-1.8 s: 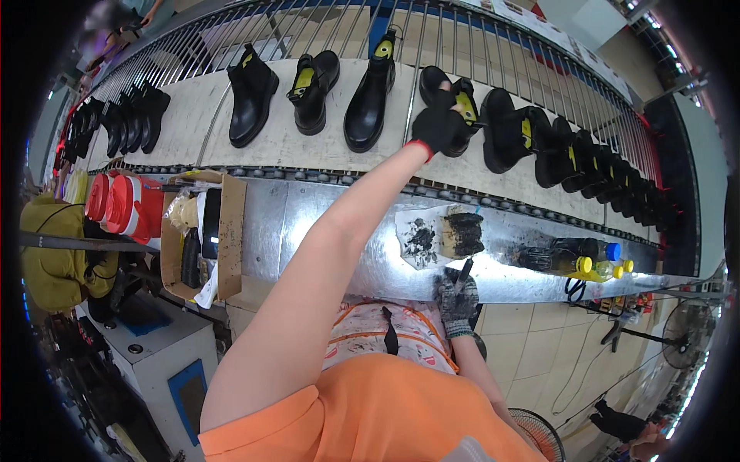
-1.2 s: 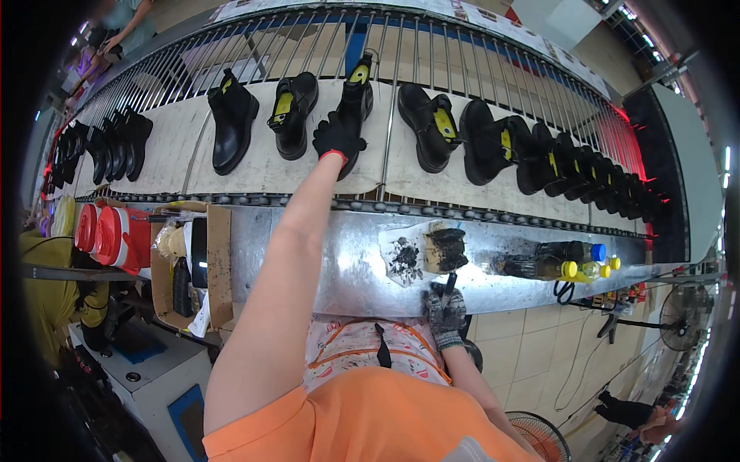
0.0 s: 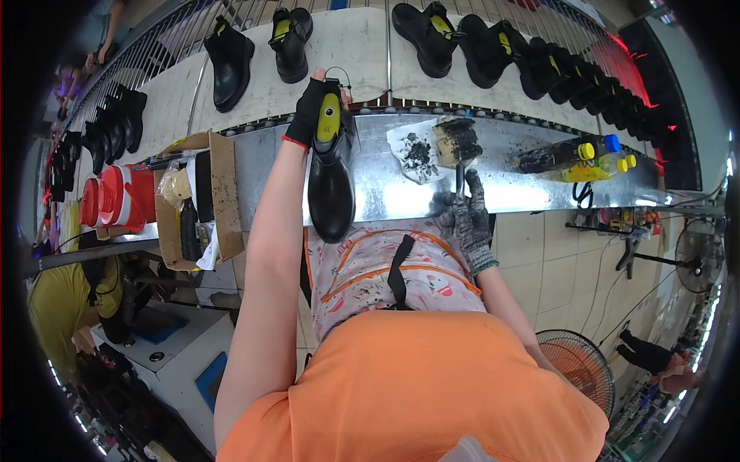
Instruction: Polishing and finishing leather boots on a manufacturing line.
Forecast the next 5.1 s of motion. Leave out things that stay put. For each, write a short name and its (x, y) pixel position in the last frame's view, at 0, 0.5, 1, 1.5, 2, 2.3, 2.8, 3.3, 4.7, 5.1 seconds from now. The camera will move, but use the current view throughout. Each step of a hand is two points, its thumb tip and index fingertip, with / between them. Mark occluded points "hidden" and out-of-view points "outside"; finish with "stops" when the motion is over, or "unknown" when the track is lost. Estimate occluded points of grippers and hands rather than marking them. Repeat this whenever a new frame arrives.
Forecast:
black leather ankle boot: (332, 171) (352, 159) (370, 164) (377, 165) (373, 163) (346, 153) (315, 143) (314, 147) (331, 141) (333, 141)
pen-shaped black applicator tool: (460, 182) (471, 176) (465, 164) (442, 161) (442, 148) (411, 143) (373, 157) (375, 170) (427, 183) (439, 178)
left hand: (323, 68)/(348, 94) (294, 125)/(321, 158) (324, 131)/(340, 163) (323, 133)/(341, 167) (322, 129)/(341, 164) (280, 111)/(309, 149) (233, 101)/(266, 133) (227, 103)/(257, 127) (266, 77)/(286, 79) (279, 87)/(258, 83)
right hand: (458, 192)/(468, 174) (471, 191)/(477, 180) (477, 211)/(466, 173) (464, 213)/(448, 177) (465, 193)/(451, 163) (438, 176)/(420, 162) (393, 180)/(374, 169) (398, 180)/(378, 177) (472, 155)/(426, 174) (483, 151)/(441, 168)

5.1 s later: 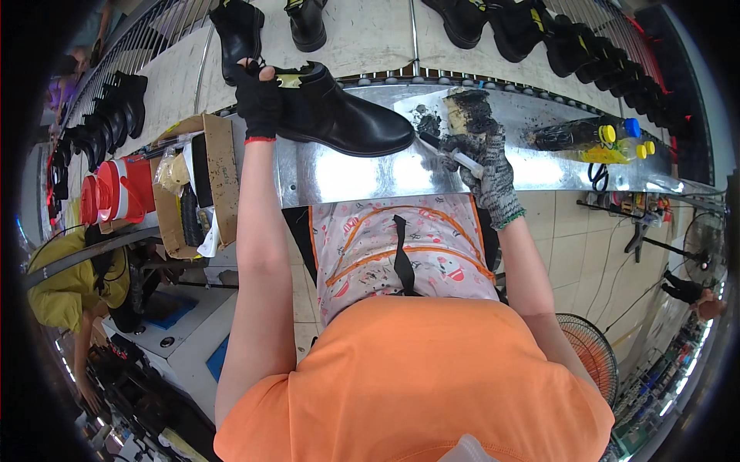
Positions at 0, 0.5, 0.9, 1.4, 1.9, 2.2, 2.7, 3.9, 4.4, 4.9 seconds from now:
black leather ankle boot: (333, 115) (341, 137) (364, 149) (380, 154) (384, 158) (389, 152) (394, 141) outside (395, 3) (395, 3)
pen-shaped black applicator tool: (449, 154) (451, 146) (446, 149) (436, 171) (449, 196) (465, 203) (476, 208) (470, 156) (476, 157) (479, 149)
left hand: (271, 62)/(249, 60) (300, 125)/(248, 121) (337, 169)/(276, 147) (356, 197)/(356, 177) (365, 194)/(364, 169) (376, 182)/(375, 163) (366, 159)/(378, 152) outside (370, 122)/(349, 96) (371, 119)/(349, 94)
right hand: (497, 126)/(451, 143) (466, 138)/(450, 134) (454, 144)/(442, 141) (445, 172)/(432, 166) (464, 195)/(445, 194) (478, 222)/(466, 209) (491, 237)/(479, 225) (463, 166)/(458, 162) (459, 170)/(461, 163) (466, 159)/(465, 157)

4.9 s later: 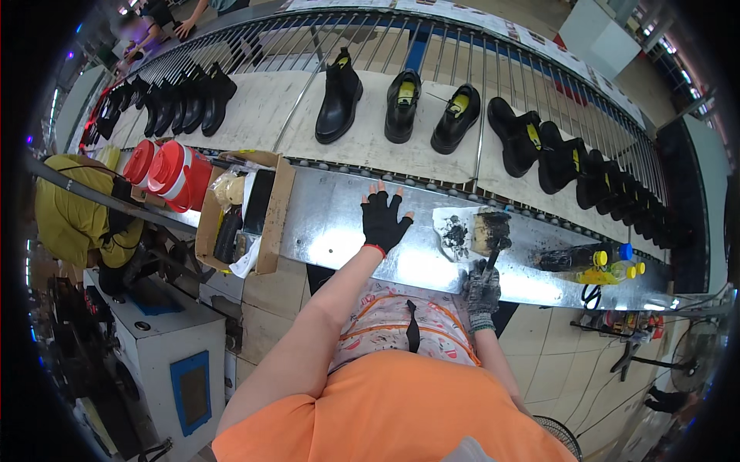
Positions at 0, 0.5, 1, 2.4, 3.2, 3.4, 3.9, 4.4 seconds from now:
left hand: (410, 215)/(399, 187) (396, 192)/(380, 164) unknown

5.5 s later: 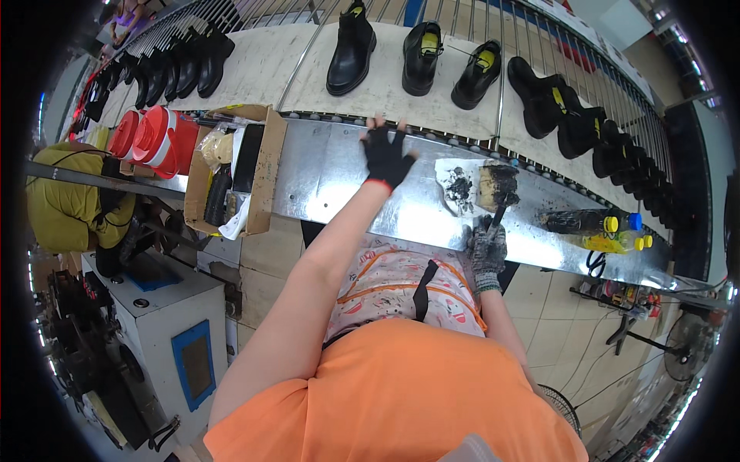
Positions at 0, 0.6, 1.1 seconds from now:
pen-shaped black applicator tool: (497, 217) (494, 236) (510, 229)
left hand: (416, 150)/(402, 120) (408, 161)/(397, 133) (404, 160)/(394, 133)
right hand: (479, 225)/(482, 223) (478, 247)/(485, 242) (508, 246)/(518, 223)

